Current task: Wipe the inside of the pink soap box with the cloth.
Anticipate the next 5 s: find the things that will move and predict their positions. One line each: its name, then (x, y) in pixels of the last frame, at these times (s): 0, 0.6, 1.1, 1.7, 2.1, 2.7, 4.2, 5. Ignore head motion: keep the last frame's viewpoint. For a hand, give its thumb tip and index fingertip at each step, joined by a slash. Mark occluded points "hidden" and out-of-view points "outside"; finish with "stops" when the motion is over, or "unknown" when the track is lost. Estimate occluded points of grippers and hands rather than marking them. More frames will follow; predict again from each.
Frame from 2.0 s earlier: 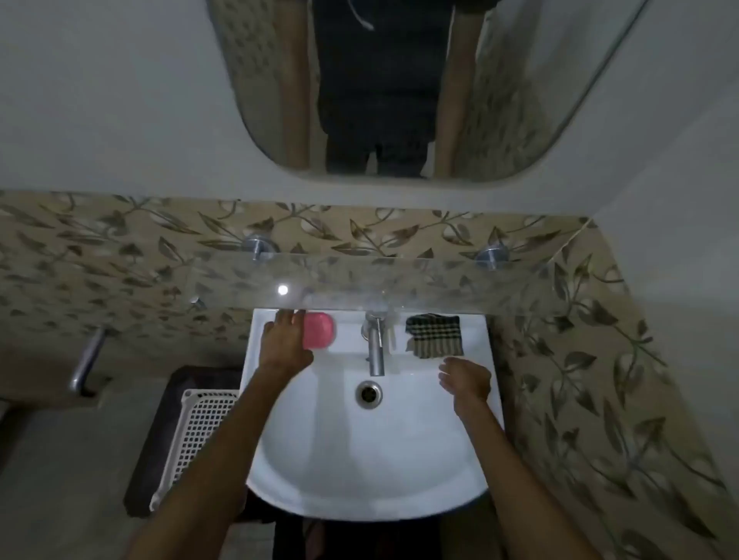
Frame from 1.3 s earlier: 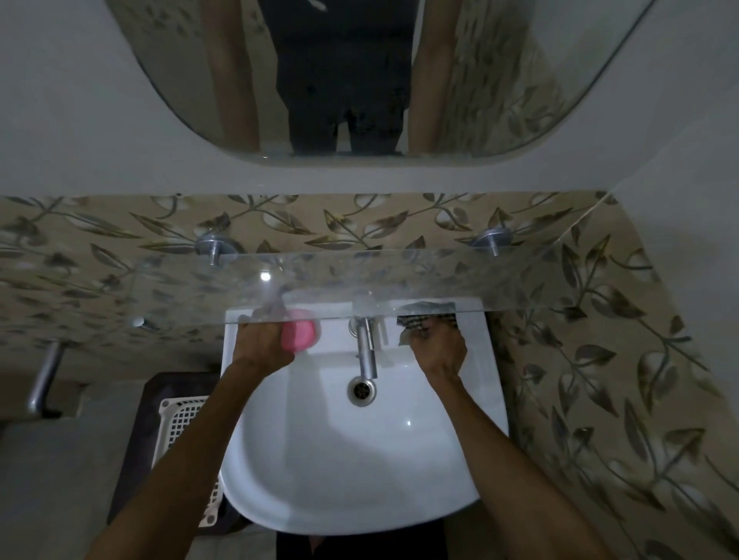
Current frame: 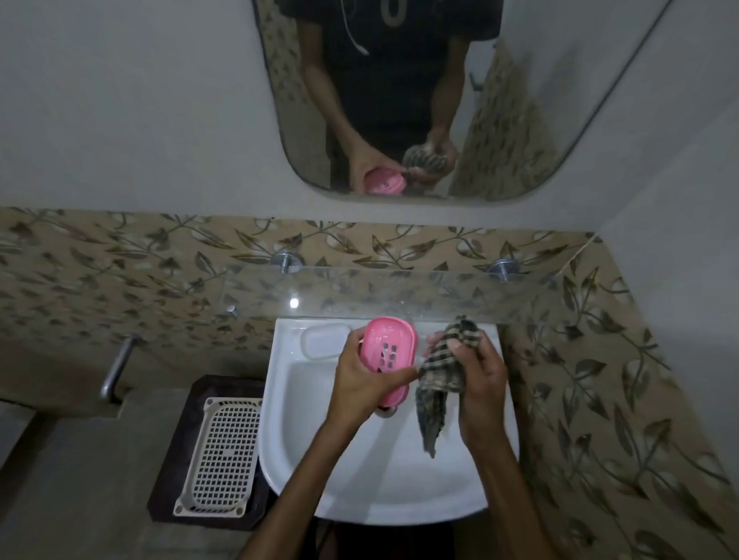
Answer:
pink soap box: (388, 353) (373, 333) (384, 346) (346, 335) (349, 342) (345, 336) (368, 340) (366, 347)
dark checked cloth: (441, 372) (399, 385) (404, 396) (410, 368) (402, 370) (393, 393) (428, 397) (415, 386)
left hand: (421, 373)/(375, 331) (374, 365)/(393, 335) (391, 363)/(391, 303) (346, 370)/(366, 308) (344, 370)/(371, 311) (341, 350)/(355, 302) (353, 364)/(377, 318) (350, 361)/(378, 324)
right hand: (449, 343)/(444, 335) (403, 345)/(400, 337) (394, 350)/(397, 342) (394, 344)/(394, 327) (384, 358)/(382, 331) (374, 358)/(364, 336) (401, 348)/(395, 334) (390, 359)/(382, 352)

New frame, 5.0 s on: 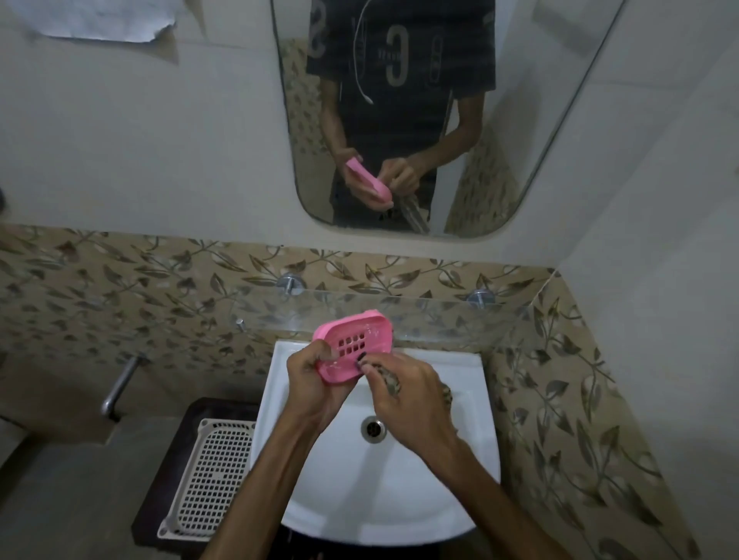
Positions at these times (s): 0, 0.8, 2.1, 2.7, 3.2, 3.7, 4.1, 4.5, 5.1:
pink soap box: (353, 345) (352, 333) (350, 338) (347, 330) (351, 322) (353, 327) (352, 328) (351, 325) (355, 334)
dark checked cloth: (393, 381) (398, 365) (388, 361) (391, 380) (389, 403) (404, 359) (399, 421) (389, 387) (406, 407)
left hand: (339, 355)/(363, 326) (339, 343)/(362, 314) (350, 343)/(374, 320) (334, 335)/(356, 318) (342, 341)/(353, 310) (333, 332)/(353, 314) (341, 336)/(356, 313) (337, 336)/(354, 312) (345, 341)/(369, 305)
right hand: (374, 361)/(367, 355) (378, 347)/(378, 332) (372, 353)/(367, 343) (371, 350)/(365, 327) (376, 350)/(366, 328) (380, 342)/(372, 320) (375, 353)/(364, 336) (364, 361)/(353, 345) (394, 335)/(382, 324)

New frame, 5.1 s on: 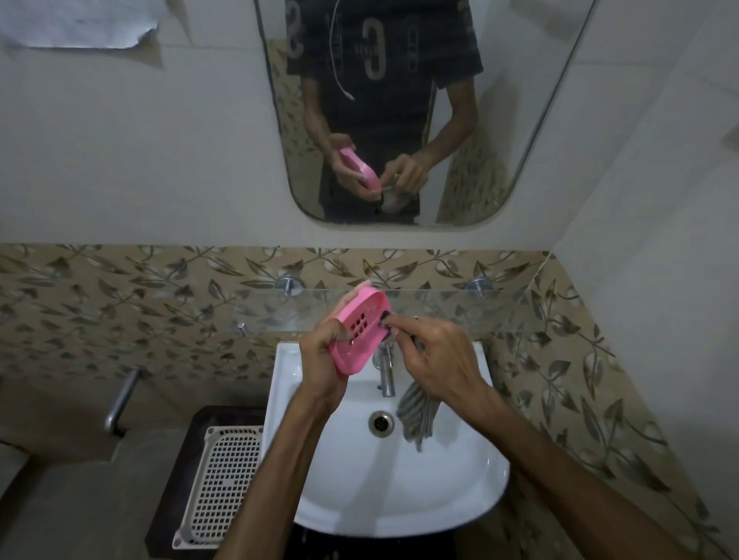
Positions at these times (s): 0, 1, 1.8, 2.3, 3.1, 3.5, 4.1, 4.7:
pink soap box: (360, 329) (357, 320) (354, 336) (337, 330) (343, 323) (347, 319) (338, 318) (346, 324)
dark checked cloth: (416, 398) (380, 419) (385, 385) (384, 418) (390, 404) (400, 423) (384, 380) (384, 380)
left hand: (351, 337)/(372, 299) (352, 328)/(361, 315) (348, 327)/(381, 325) (330, 313)/(358, 297) (333, 303)/(366, 300) (346, 303)/(373, 303) (326, 298)/(359, 294) (333, 300)/(372, 298)
right hand: (398, 328)/(385, 318) (360, 373)/(351, 357) (369, 375)/(365, 367) (370, 373)/(356, 345) (380, 358)/(364, 326) (389, 355)/(369, 332) (372, 365)/(356, 329) (377, 365)/(358, 326)

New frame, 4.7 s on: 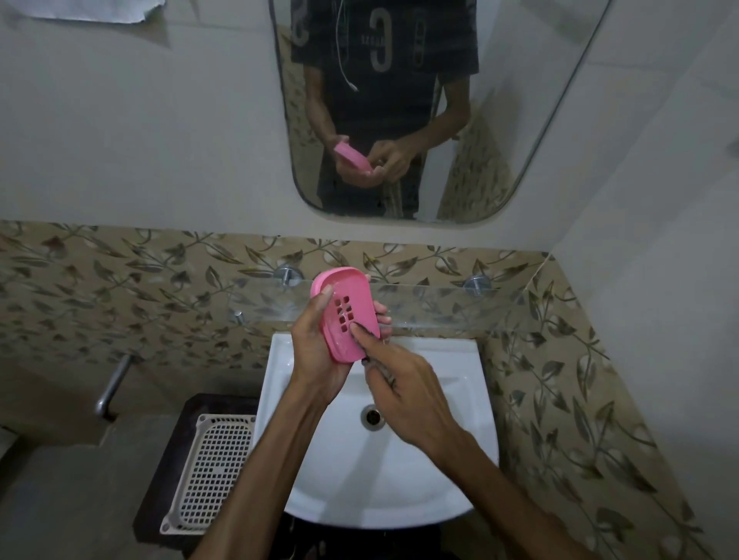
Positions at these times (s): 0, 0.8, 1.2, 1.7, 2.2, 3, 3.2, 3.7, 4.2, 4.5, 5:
pink soap box: (345, 314) (353, 326) (354, 326) (359, 332) (360, 337) (369, 346) (358, 345) (356, 334) (353, 330) (360, 329) (362, 326)
dark checked cloth: (381, 372) (363, 334) (400, 404) (369, 330) (387, 387) (407, 414) (405, 379) (398, 388) (398, 383) (391, 357) (398, 353)
left hand: (333, 290)/(371, 289) (332, 292)/(375, 307) (332, 290)/(370, 303) (334, 295)/(379, 308) (336, 302)/(378, 312) (356, 322)/(384, 320) (349, 322)/(377, 318) (353, 321)/(374, 307) (352, 313)/(367, 300) (359, 318)/(373, 298) (364, 317)/(377, 298)
right hand: (375, 357)/(357, 317) (369, 354)/(347, 326) (374, 335)/(355, 307) (377, 348)/(359, 318) (385, 373)/(365, 346) (395, 368)/(392, 361) (389, 370)/(382, 352) (389, 366)/(374, 353) (387, 340)/(384, 321) (380, 350)/(376, 342) (380, 346)/(378, 336)

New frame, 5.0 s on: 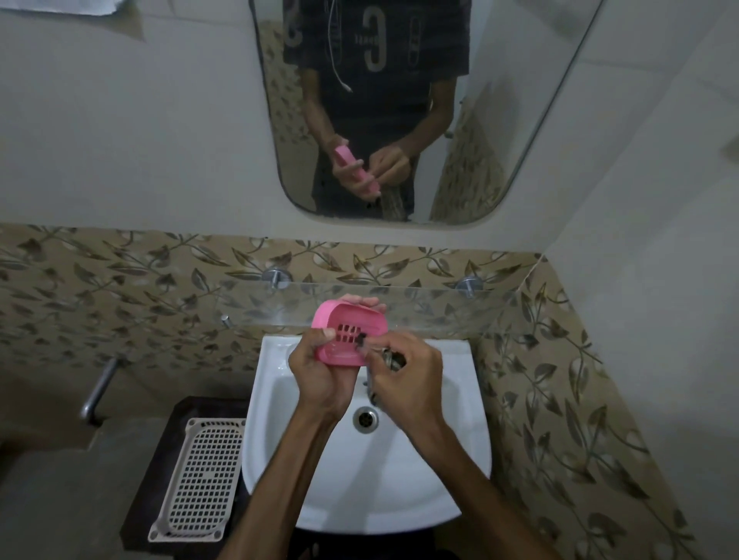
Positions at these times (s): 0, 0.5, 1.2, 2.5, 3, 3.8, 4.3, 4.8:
pink soap box: (350, 333) (350, 329) (347, 329) (344, 330) (349, 342) (353, 336) (346, 352) (350, 348)
dark checked cloth: (388, 359) (389, 355) (377, 362) (374, 367) (383, 373) (373, 418) (391, 354) (399, 363)
left hand: (351, 325)/(366, 303) (353, 324)/(369, 299) (354, 323)/(365, 299) (339, 320)/(357, 300) (348, 326)/(360, 310) (358, 333)/(372, 308) (341, 358)/(359, 340) (347, 354)/(368, 336)
right hand: (369, 352)/(367, 342) (367, 342)/(366, 333) (359, 345)/(352, 330) (357, 350)/(346, 332) (369, 365)/(365, 353) (371, 352)/(372, 350) (375, 341)/(376, 330) (378, 334)/(380, 326)

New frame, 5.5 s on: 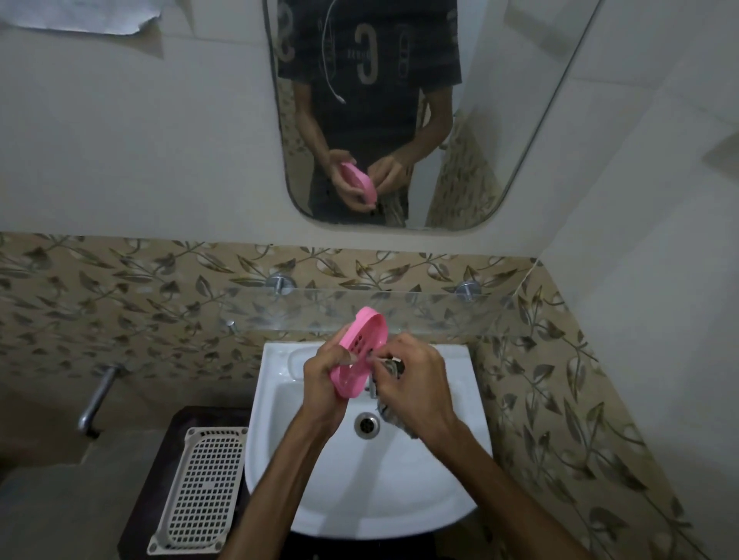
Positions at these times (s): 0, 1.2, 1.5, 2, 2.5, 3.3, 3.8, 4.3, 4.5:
pink soap box: (359, 350) (358, 344) (358, 343) (356, 345) (360, 339) (363, 339) (357, 348) (364, 344) (369, 339)
dark checked cloth: (393, 390) (393, 409) (395, 402) (385, 392) (392, 406) (379, 419) (391, 360) (393, 380) (400, 392)
left hand: (355, 359)/(370, 330) (350, 345)/(367, 332) (352, 347)/(366, 332) (347, 348)/(369, 335) (349, 341)/(367, 328) (360, 349)/(376, 344) (350, 315)/(384, 327) (355, 312)/(387, 324) (354, 311)/(387, 317)
right hand: (373, 358)/(373, 359) (376, 352)/(376, 339) (375, 353)/(376, 341) (367, 371)/(361, 362) (370, 351)/(369, 336) (371, 353)/(373, 350) (378, 355)/(379, 343) (372, 376)/(372, 369) (380, 362)/(381, 357)

